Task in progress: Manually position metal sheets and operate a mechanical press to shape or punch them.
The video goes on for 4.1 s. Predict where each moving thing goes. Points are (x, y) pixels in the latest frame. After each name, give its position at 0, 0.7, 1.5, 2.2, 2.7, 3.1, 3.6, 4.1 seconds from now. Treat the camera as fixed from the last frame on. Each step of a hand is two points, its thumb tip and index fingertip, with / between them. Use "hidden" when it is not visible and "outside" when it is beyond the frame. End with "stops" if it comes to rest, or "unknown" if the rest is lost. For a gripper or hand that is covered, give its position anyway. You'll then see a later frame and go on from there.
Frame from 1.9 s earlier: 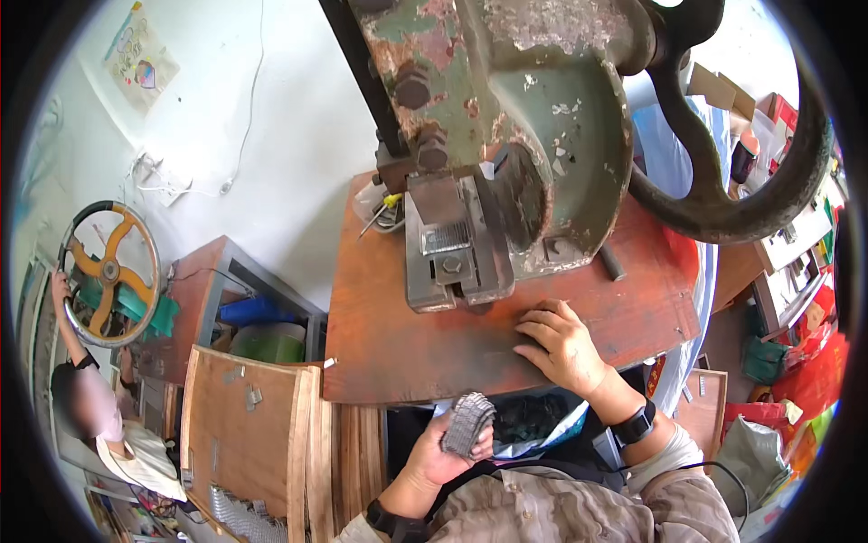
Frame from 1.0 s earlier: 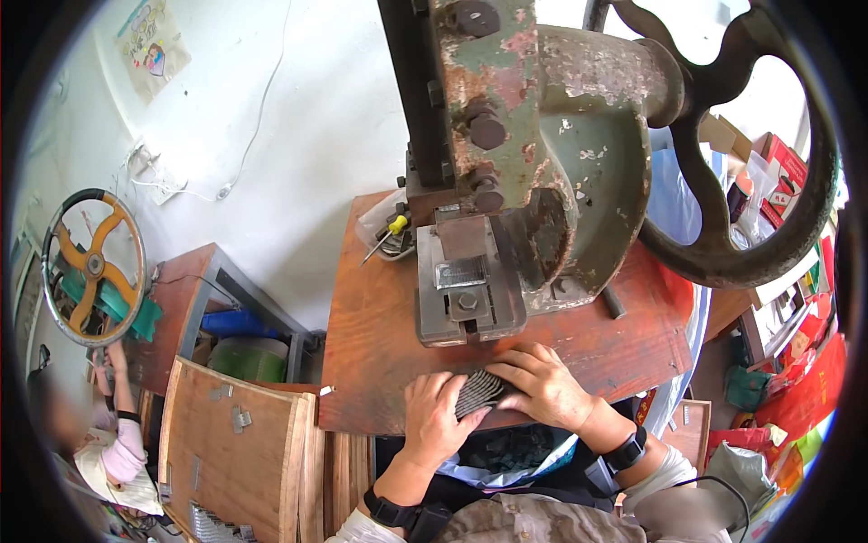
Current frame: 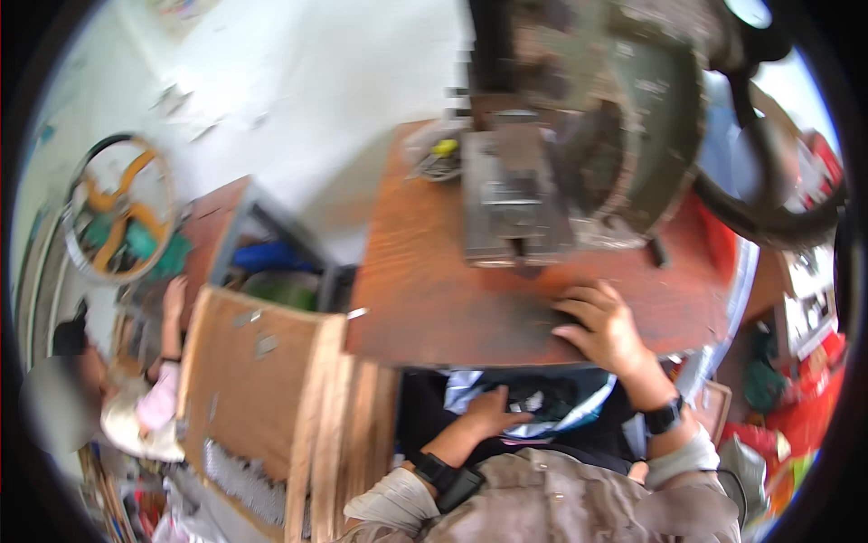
stack of small metal sheets: hidden (234, 439) (223, 427) (530, 310) (519, 318) (499, 317) (507, 258) (513, 202)
left hand: (523, 414)/(504, 395) (222, 440)/(210, 430) (226, 439)/(214, 422) (524, 333)/(524, 289) (516, 340)/(512, 292) (499, 335)/(489, 302) (529, 188)/(510, 176) (488, 194)/(499, 167)
right hand: (560, 334)/(565, 306) (605, 312)/(603, 298) (609, 310)/(608, 298) (547, 351)/(571, 279) (521, 346)/(520, 281) (538, 330)/(534, 284) (547, 333)/(542, 306) (574, 269)/(582, 252)

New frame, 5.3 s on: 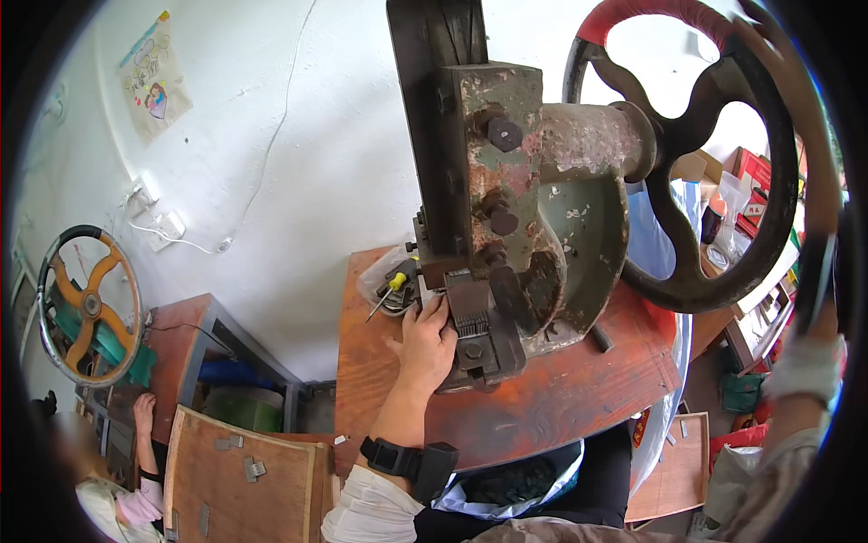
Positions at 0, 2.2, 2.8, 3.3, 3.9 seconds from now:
stack of small metal sheets: (469, 323) (393, 413) (477, 425) (420, 457) (454, 492)
left hand: (444, 329)/(445, 300) (409, 422)/(388, 405) (476, 441)/(454, 400) (384, 443)/(438, 441) (418, 477)/(471, 480)
right hand: (790, 217)/(795, 207) (662, 378)/(654, 349) (493, 443)/(486, 396) (503, 424)/(505, 389) (499, 425)/(501, 398)

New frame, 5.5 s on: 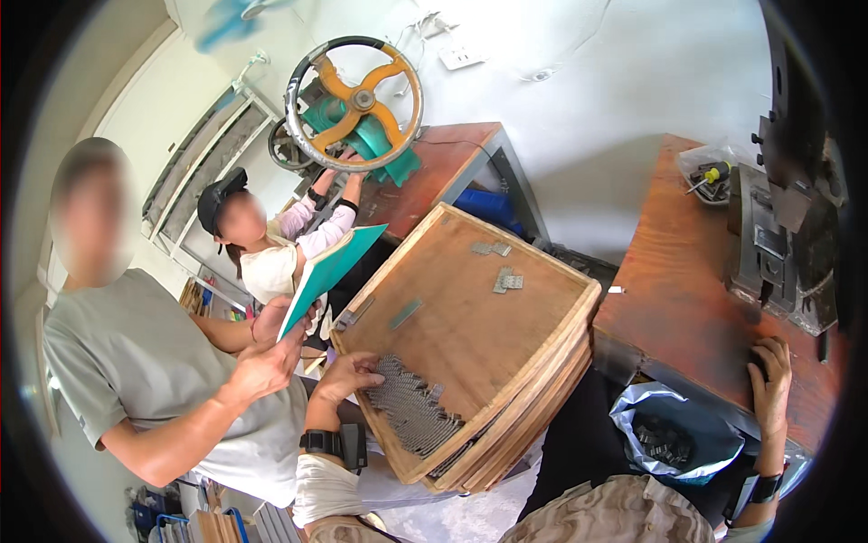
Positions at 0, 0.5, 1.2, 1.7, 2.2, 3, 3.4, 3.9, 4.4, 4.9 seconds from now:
stack of small metal sheets: (384, 371) (384, 369) (387, 328) (730, 348) (719, 350) (709, 344) (740, 225) (746, 240) (752, 240) (758, 245)
left hand: (381, 381)/(378, 359) (384, 386)/(380, 364) (394, 337)/(388, 317) (712, 366)/(726, 328) (707, 370)/(726, 321) (702, 357)/(708, 322) (749, 241)/(734, 223) (731, 219)/(739, 208) (728, 226)/(740, 205) (738, 233)/(748, 210)
right hand: (753, 371)/(758, 354) (759, 367)/(762, 353) (742, 369)/(747, 351) (721, 375)/(750, 321) (700, 386)/(737, 324) (727, 367)/(742, 318) (720, 369)/(728, 335) (748, 351)/(758, 327) (755, 257)/(778, 236) (751, 255)/(779, 221)

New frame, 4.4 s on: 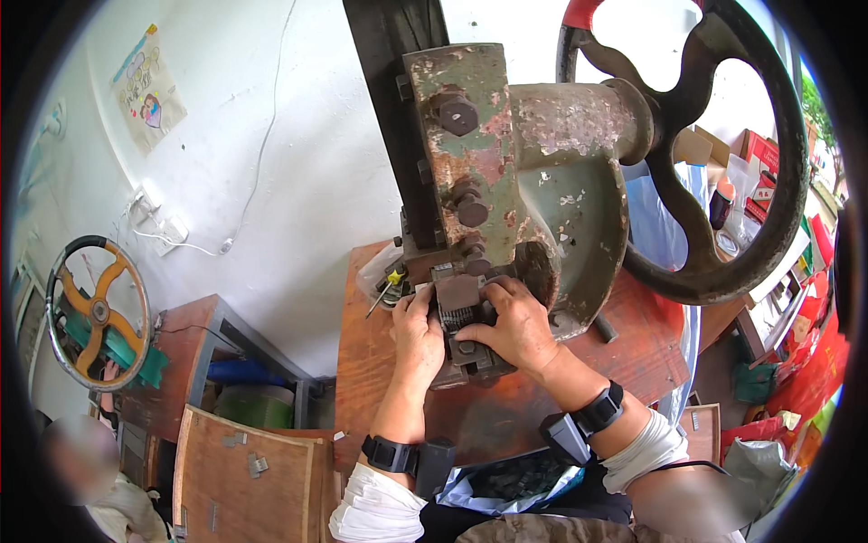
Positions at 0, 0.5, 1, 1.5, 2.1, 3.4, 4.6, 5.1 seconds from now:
stack of small metal sheets: (458, 315) (469, 313) (466, 316) (463, 317) (469, 313) (484, 313) (459, 324) (435, 303)
large dark press handwheel with red grip: (669, 117) (669, 117) (669, 117) (669, 117) (669, 117) (692, 114) (659, 116) (656, 119)
left hand: (431, 314)/(436, 288) (445, 313)/(447, 287) (444, 308)/(445, 286) (443, 307)/(445, 287) (449, 317)/(450, 284) (441, 334)/(435, 302) (432, 334)/(430, 300) (460, 308)/(444, 295)
right hand: (464, 332)/(484, 296) (461, 332)/(482, 280) (465, 337)/(462, 305) (468, 334)/(462, 305) (499, 334)/(495, 307) outside (775, 170)/(770, 179) unknown

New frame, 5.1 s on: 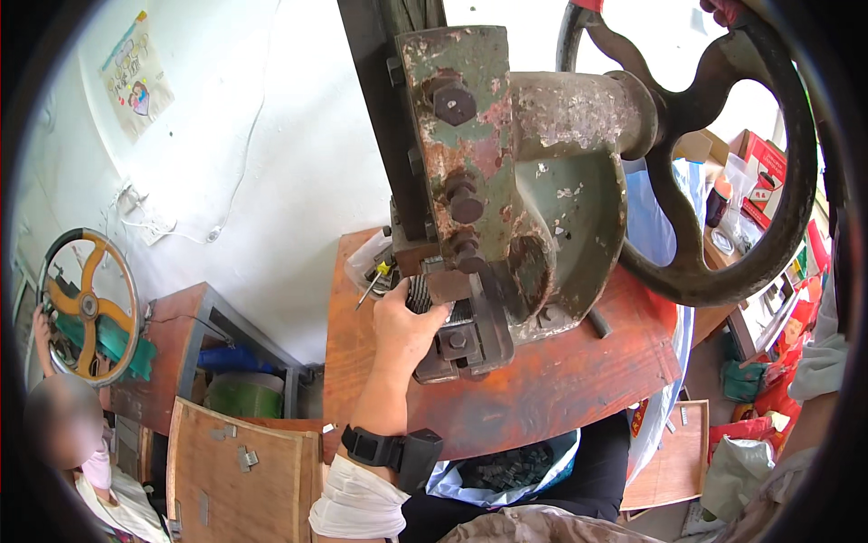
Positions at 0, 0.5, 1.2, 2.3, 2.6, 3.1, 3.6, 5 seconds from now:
stack of small metal sheets: (425, 295) (376, 353) (460, 407) hidden hidden hidden hidden hidden
stack of small metal sheets: hidden hidden hidden hidden outside outside outside (465, 409)
left hand: (450, 300)/(433, 286) (387, 370)/(367, 352) (462, 425)/(442, 391) (472, 513)/(457, 490) outside outside outside (468, 431)/(453, 388)

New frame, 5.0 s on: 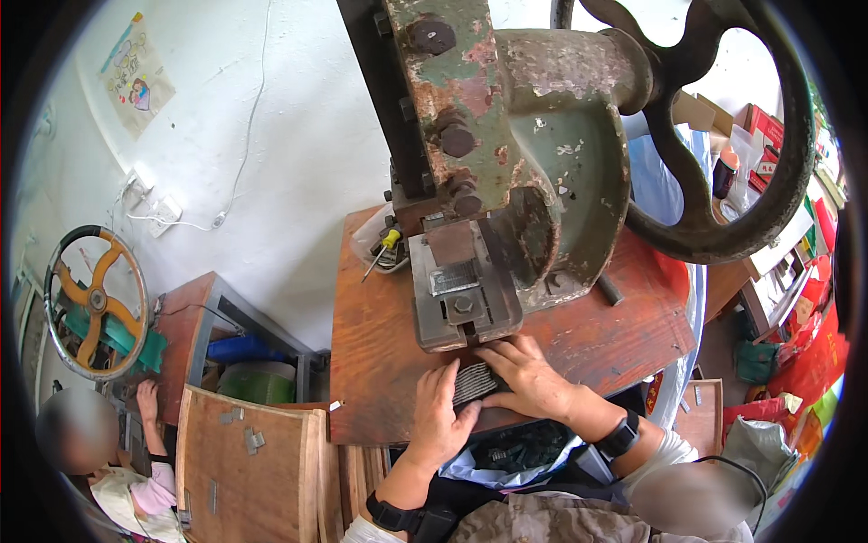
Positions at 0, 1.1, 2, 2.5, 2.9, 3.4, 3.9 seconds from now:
stack of small metal sheets: (475, 383) (436, 285) (450, 282) (458, 277) stops
left hand: (478, 407)/(461, 361) (447, 294)/(423, 274) (419, 280)/(422, 254) (432, 276)/(437, 247) stops
right hand: (487, 406)/(481, 351) (509, 392)/(506, 351) (472, 294)/(476, 265) (469, 288)/(482, 264) (468, 289)/(482, 254) (482, 281)/(480, 257) (472, 285)/(481, 256)

